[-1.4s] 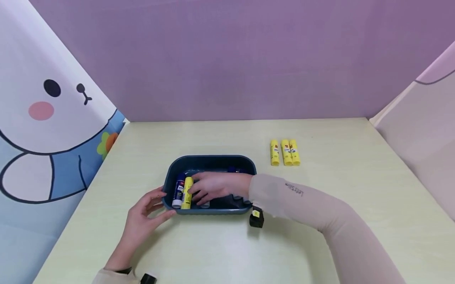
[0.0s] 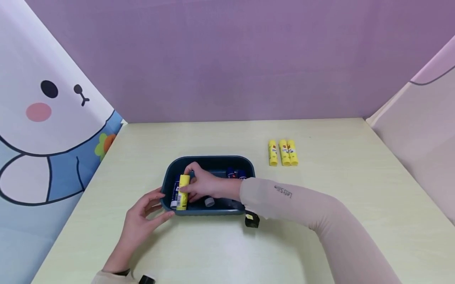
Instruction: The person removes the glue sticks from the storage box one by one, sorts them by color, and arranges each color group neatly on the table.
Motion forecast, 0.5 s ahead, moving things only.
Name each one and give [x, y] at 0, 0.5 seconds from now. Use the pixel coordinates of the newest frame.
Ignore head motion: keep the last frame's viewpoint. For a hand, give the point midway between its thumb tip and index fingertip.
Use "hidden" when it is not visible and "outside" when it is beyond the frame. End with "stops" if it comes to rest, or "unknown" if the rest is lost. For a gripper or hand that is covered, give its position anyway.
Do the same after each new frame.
yellow glue stick: [183, 192] [189, 182]
right hand: [181, 181] [188, 169]

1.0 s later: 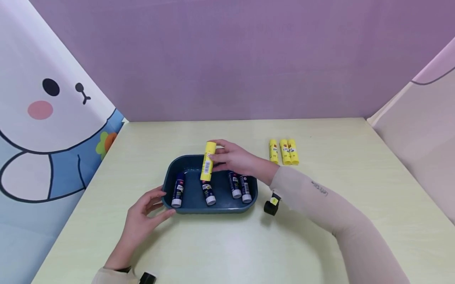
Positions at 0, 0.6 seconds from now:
yellow glue stick: [208, 161] [239, 146]
right hand: [208, 149] [235, 137]

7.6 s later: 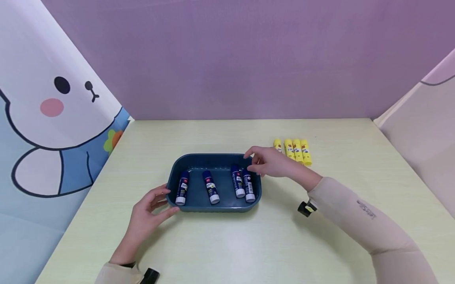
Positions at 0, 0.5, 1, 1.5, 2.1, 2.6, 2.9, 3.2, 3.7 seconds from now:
blue glue stick with white base: [237, 181] [237, 181] [234, 181] [230, 183] [229, 184] [230, 177] [235, 173] [243, 170] [262, 159]
right hand: [245, 164] [235, 170] [227, 172] [222, 179] [223, 180] [225, 172] [232, 167] [240, 164] [261, 154]

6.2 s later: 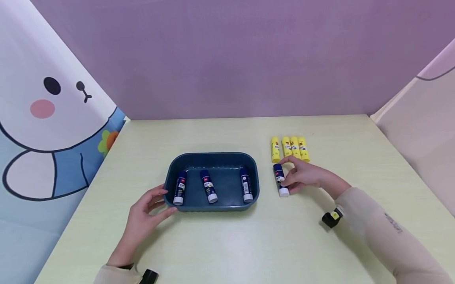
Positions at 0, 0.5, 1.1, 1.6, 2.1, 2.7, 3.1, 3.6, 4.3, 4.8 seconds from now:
right hand: [280, 174] [285, 175] [288, 171] [285, 163] [276, 161] [255, 161] [240, 162] [228, 162] [212, 175] [206, 180]

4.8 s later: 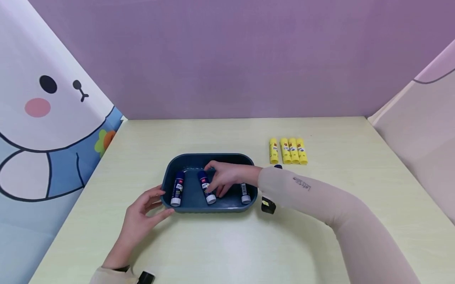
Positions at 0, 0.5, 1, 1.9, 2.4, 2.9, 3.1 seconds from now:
blue glue stick with white base: [206, 187] [206, 188] [208, 191] [211, 182] [217, 174] [226, 167] hidden
right hand: [204, 181] [201, 183] [202, 188] [205, 177] [211, 168] [221, 160] unknown

